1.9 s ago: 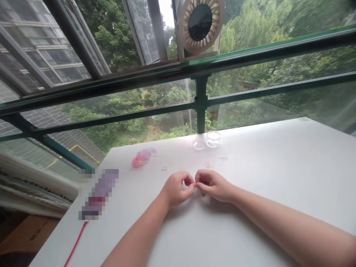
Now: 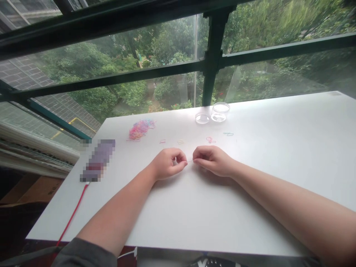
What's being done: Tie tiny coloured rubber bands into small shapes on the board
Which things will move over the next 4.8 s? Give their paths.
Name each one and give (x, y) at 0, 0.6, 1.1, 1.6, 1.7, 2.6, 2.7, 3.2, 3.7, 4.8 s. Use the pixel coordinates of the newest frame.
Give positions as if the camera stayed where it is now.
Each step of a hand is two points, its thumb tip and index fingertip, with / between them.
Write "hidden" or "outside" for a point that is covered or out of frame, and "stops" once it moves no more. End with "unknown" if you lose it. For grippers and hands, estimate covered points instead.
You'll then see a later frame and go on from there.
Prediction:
tiny pink-purple rubber band: (190, 161) (189, 159) (188, 154) (189, 163) (190, 162) (190, 161) (190, 161) (190, 161) (191, 162) (161, 143)
left hand: (185, 165)/(185, 167) (178, 165)/(177, 166) (176, 161)/(171, 162) (188, 167)/(186, 166) (190, 169)/(188, 164) (186, 162)/(187, 163) (186, 162)/(186, 163) (187, 159)/(185, 167) (186, 163)/(187, 166) (160, 143)/(162, 142)
right hand: (197, 163)/(198, 165) (200, 155)/(203, 159) (202, 152)/(203, 155) (196, 166)/(194, 169) (196, 165)/(195, 168) (196, 163)/(197, 165) stops

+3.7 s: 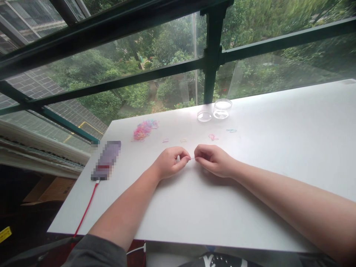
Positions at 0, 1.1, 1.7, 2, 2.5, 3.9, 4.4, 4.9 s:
tiny pink-purple rubber band: (192, 158) (164, 141) stops
tiny purple rubber band: hidden hidden hidden hidden (129, 137) (185, 149) (192, 151) (194, 154)
left hand: (188, 159)/(189, 162) (162, 141)/(164, 140) (165, 142)/(168, 142) (155, 137)/(158, 136) (128, 139)/(130, 137) (183, 146)/(181, 149) (193, 153)/(190, 147) (195, 158)/(193, 159)
right hand: (198, 160)/(199, 162) (198, 159)/(198, 161) (198, 159)/(198, 162) (198, 159)/(198, 162) (197, 160)/(199, 163) (196, 162)/(198, 163) (195, 158)/(198, 158) (194, 156)/(195, 156)

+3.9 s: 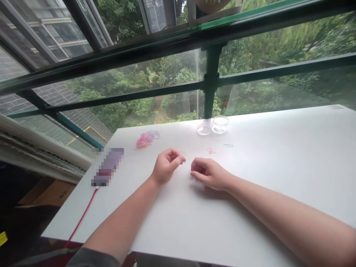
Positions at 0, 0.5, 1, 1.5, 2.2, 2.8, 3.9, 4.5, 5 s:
tiny purple rubber band: (184, 160) (191, 163) stops
left hand: (182, 158)/(180, 160) (191, 165)/(189, 159) (193, 170)/(191, 170) (193, 171)/(190, 168) (191, 166)/(192, 168) (191, 168)/(191, 169) (187, 167)/(186, 170) (184, 166)/(182, 168) (189, 168)/(188, 169)
right hand: (194, 174)/(196, 175) (193, 170)/(196, 171) (192, 168)/(193, 168) (194, 167)/(196, 169) (197, 168)/(197, 169) (195, 170)/(195, 168) (198, 162)/(199, 165) (197, 165)/(198, 167) (196, 168)/(197, 170)

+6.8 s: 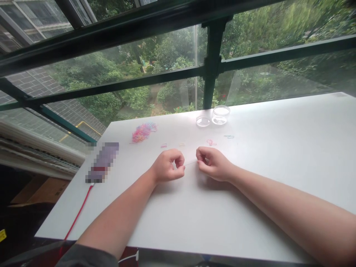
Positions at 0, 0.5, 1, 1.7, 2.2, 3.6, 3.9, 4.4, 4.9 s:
tiny purple rubber band: (191, 162) (190, 164) (186, 161) (159, 147) (161, 146) stops
left hand: (181, 168)/(179, 168) (185, 169)/(182, 170) (176, 163)/(171, 164) (158, 148)/(156, 149) (162, 147)/(160, 148) (163, 146)/(164, 148) (164, 147)/(165, 147) (163, 147)/(165, 145) (158, 145)/(162, 143)
right hand: (202, 164)/(206, 163) (198, 169)/(203, 168) (198, 166)/(202, 166) (196, 168)/(200, 168) stops

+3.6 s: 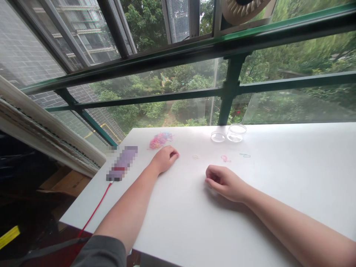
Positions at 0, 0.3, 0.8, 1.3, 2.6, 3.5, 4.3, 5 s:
left hand: (177, 155)/(178, 157) (178, 156)/(179, 157) (178, 156)/(179, 155) (173, 153)/(177, 152) (160, 147)/(163, 144) (162, 143)/(163, 142) (160, 144)/(159, 144) (161, 144)/(161, 140)

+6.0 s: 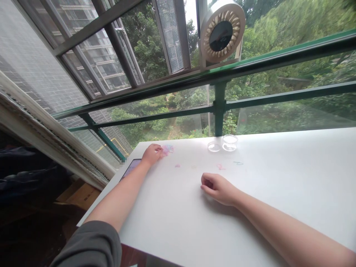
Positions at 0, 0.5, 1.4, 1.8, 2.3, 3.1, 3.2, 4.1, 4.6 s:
tiny pale yellow-green rubber band: (162, 151) (194, 161) (205, 179) stops
left hand: (162, 151)/(162, 151) (191, 160)/(192, 161) (202, 182)/(203, 182) (202, 180)/(201, 182) stops
right hand: (205, 188)/(208, 189) (206, 179)/(208, 179) (208, 182)/(209, 183) (208, 182)/(209, 183) (210, 177)/(212, 179) (206, 182)/(207, 182) (205, 185)/(206, 180) (207, 182)/(208, 183) (207, 182)/(208, 183)

